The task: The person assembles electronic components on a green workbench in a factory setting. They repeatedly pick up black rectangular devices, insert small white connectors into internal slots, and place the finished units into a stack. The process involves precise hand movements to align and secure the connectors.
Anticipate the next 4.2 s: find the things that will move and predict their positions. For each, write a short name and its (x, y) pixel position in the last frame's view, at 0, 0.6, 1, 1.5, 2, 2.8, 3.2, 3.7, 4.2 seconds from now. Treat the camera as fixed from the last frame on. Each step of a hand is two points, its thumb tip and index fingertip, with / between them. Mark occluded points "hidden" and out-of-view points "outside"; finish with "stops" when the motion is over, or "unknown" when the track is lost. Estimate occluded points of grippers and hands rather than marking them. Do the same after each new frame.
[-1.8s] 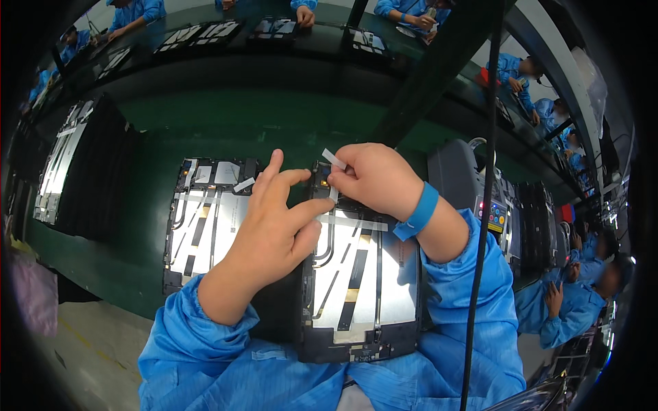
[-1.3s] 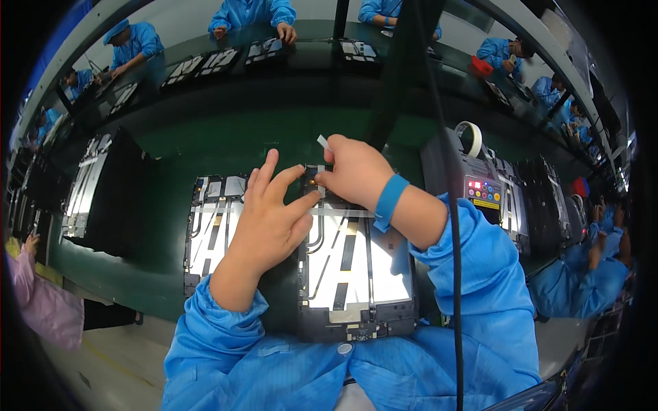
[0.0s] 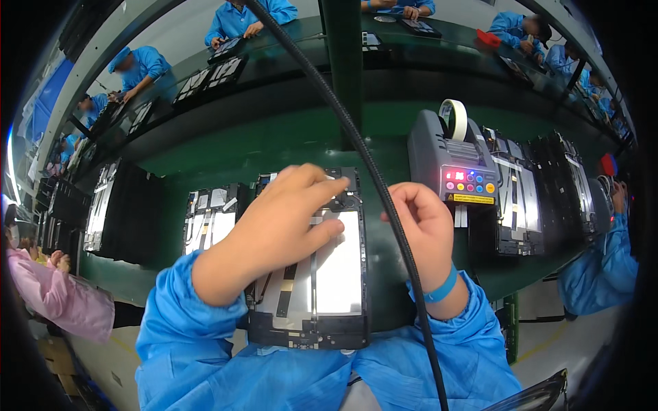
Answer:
black tablet assembly with silver panel: (308, 262) (308, 262) (308, 262) (308, 262) (308, 262) (264, 257) (188, 246) (202, 242) (199, 243)
small white tape strip: hidden hidden hidden hidden hidden (211, 191) (147, 204) (175, 197) (178, 199)
small white tape strip: hidden (350, 150) (353, 157) (341, 201) (347, 196) (315, 183) (181, 208) (212, 201) (216, 203)
left hand: (340, 235)/(346, 193) (325, 229)/(336, 203) (321, 217)/(333, 197) (322, 200)/(334, 191) (334, 202)/(333, 191) (219, 269)/(217, 211) (167, 248)/(162, 210) (177, 251)/(174, 214) (173, 250)/(173, 214)
right hand: (384, 204)/(383, 202) (348, 185)/(356, 157) (357, 183)/(358, 166) (347, 190)/(355, 191) (351, 196)/(363, 179) (318, 295)/(343, 223) (313, 301)/(298, 257) (405, 273)/(399, 251) (470, 220)/(461, 223)

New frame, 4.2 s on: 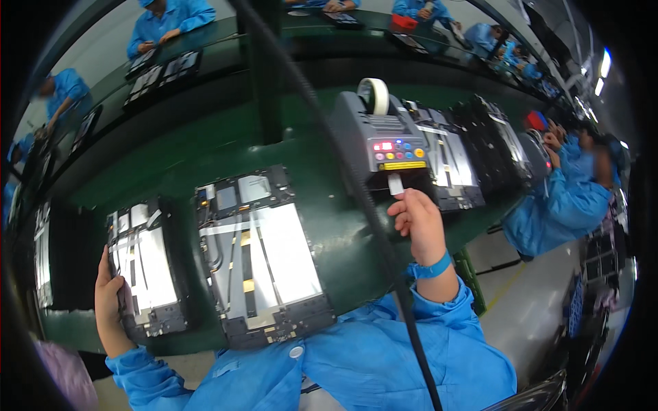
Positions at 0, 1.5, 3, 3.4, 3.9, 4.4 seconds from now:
black tablet assembly with silver panel: (144, 267) (135, 236) stops
small white tape strip: (114, 223) (112, 198) stops
small white tape strip: (153, 218) (148, 184) stops
small white tape strip: (393, 184) (396, 185) (270, 291) (234, 285) (181, 205) (187, 195)
small white tape strip: (399, 184) (399, 181) (270, 288) (237, 263) (182, 205) (182, 182)
left hand: (120, 282)/(111, 243) (120, 271)/(107, 242) (255, 320)/(235, 271) (248, 300)/(240, 294) (216, 241)/(205, 228) (222, 247)/(211, 231)
right hand: (408, 189)/(399, 193) (401, 182)/(384, 192) (313, 284)/(309, 280) (264, 288)/(259, 272) (225, 232)/(216, 206) (221, 206)/(212, 190)

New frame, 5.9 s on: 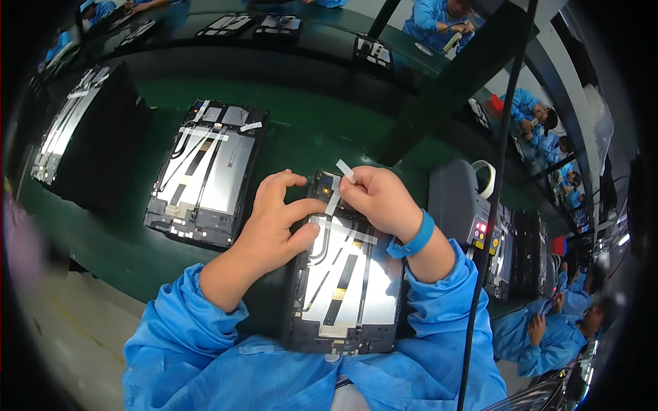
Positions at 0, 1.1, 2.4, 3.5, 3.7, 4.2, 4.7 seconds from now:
small white tape strip: (334, 201) (336, 188) (333, 184) (333, 184) (333, 184) hidden hidden
small white tape strip: (345, 170) (358, 187) (389, 279) (419, 262) (422, 234) (397, 173) (380, 224)
left hand: (312, 229)/(319, 210) (310, 230)/(323, 206) (317, 222)/(326, 210) (401, 253)/(413, 229) (384, 244)/(402, 226) (367, 243)/(385, 221) (365, 234)/(381, 215)
right hand: (341, 188)/(342, 195) (358, 212)/(344, 196) (382, 295)/(382, 289) (425, 275)/(423, 273) (420, 259)/(422, 245) (387, 212)/(397, 182) (397, 221)/(395, 220)

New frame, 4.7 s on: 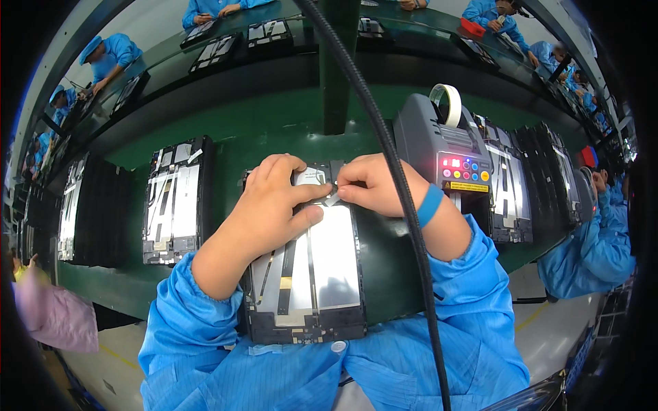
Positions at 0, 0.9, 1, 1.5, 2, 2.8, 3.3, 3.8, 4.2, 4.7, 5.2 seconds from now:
black tablet assembly with silver panel: (305, 255) (305, 255) (305, 255) (305, 255) (173, 220) (166, 200) stops
small white tape strip: hidden hidden hidden (259, 190) (138, 166) (146, 155) stops
small white tape strip: (332, 198) (334, 190) (335, 187) (341, 189) (197, 154) (187, 151) stops
small white tape strip: (452, 203) (452, 203) (452, 203) (452, 203) (452, 203) (452, 203) (454, 202) (303, 286) (277, 254) (238, 190) (262, 179)
small white tape strip: (459, 203) (459, 203) (459, 203) (459, 203) (459, 203) (459, 203) (460, 201) (307, 286) (296, 228) (240, 191) (248, 162)
left hand: (312, 215)/(323, 190) (324, 198)/(322, 192) (325, 197)/(322, 191) (249, 268)/(236, 224) (141, 237)/(139, 191) (139, 208)/(141, 176) (240, 299)/(241, 277) (314, 293)/(309, 285) (285, 267)/(278, 244) (264, 237)/(256, 216) (264, 236)/(261, 209)
right hand: (341, 191)/(343, 190) (337, 193)/(354, 190) (338, 189)/(359, 188) (349, 281)/(356, 229) (295, 311)/(299, 235) (435, 236)/(441, 224) (454, 204)/(445, 213) (321, 284)/(323, 281) (298, 252)/(298, 231) (270, 205)/(249, 188) (278, 197)/(266, 170)

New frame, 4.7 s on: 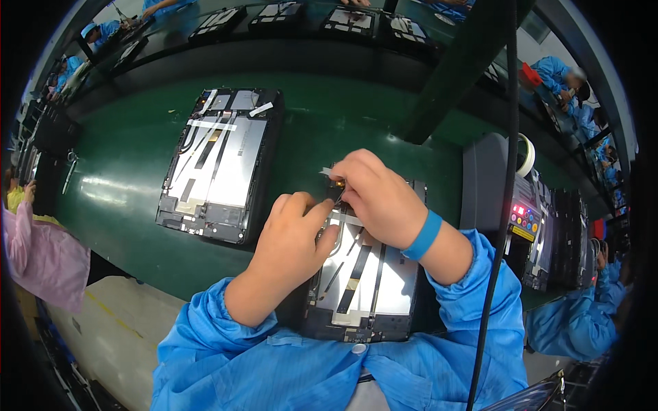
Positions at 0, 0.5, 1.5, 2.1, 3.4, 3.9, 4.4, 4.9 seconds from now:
small white tape strip: (327, 172) (350, 167) (350, 192) (348, 184) (346, 173) stops
small white tape strip: (334, 175) (345, 145) (369, 132) (368, 141) (441, 186) (421, 169) (422, 170) (421, 194)
left hand: (328, 228)/(328, 204) (329, 227)/(334, 197) (332, 228)/(338, 202) (329, 227)/(337, 200) (403, 225)/(411, 206) (388, 234)/(400, 209) (393, 245)/(407, 209) (386, 232)/(400, 204)
right hand: (348, 197)/(335, 172) (354, 190)/(351, 158) (358, 180)/(364, 152) (363, 187)/(366, 159) (435, 203)/(437, 198) (406, 208)/(412, 177) (409, 202)/(413, 175) (425, 202)/(428, 193)

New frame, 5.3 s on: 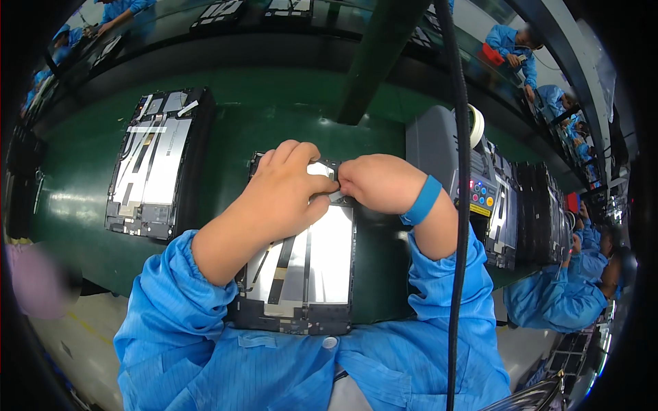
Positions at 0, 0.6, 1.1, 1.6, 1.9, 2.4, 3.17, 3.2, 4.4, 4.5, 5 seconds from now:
black tablet assembly with silver panel: (299, 247) (299, 247) (299, 247) (298, 244) (196, 199) (146, 150) stops
stack of black tablet assemblies: (501, 211) (501, 211) (501, 211) (501, 211) (501, 211) (501, 211) (501, 211) (501, 211) (502, 244) (499, 247) (549, 260)
small white tape strip: hidden hidden hidden (264, 175) (149, 99) (142, 91) stops
small white tape strip: (336, 195) (344, 186) (345, 188) (340, 191) (251, 101) (185, 91) stops
left hand: (319, 197)/(329, 185) (332, 193)/(326, 185) (331, 193)/(327, 187) (268, 276)/(235, 212) (127, 228)/(130, 156) (109, 159)/(108, 125) outside outside (491, 288)/(461, 272) (489, 288)/(460, 271) (499, 347)/(486, 300)
right hand: (346, 189)/(351, 189) (348, 183)/(352, 184) (345, 181)/(361, 170) (347, 272)/(362, 230) (242, 250)/(275, 159) (225, 256)/(236, 179) (502, 267)/(509, 265) (501, 265)/(508, 262) (516, 289)/(508, 274) (516, 292)/(508, 276) (540, 339)/(542, 304)

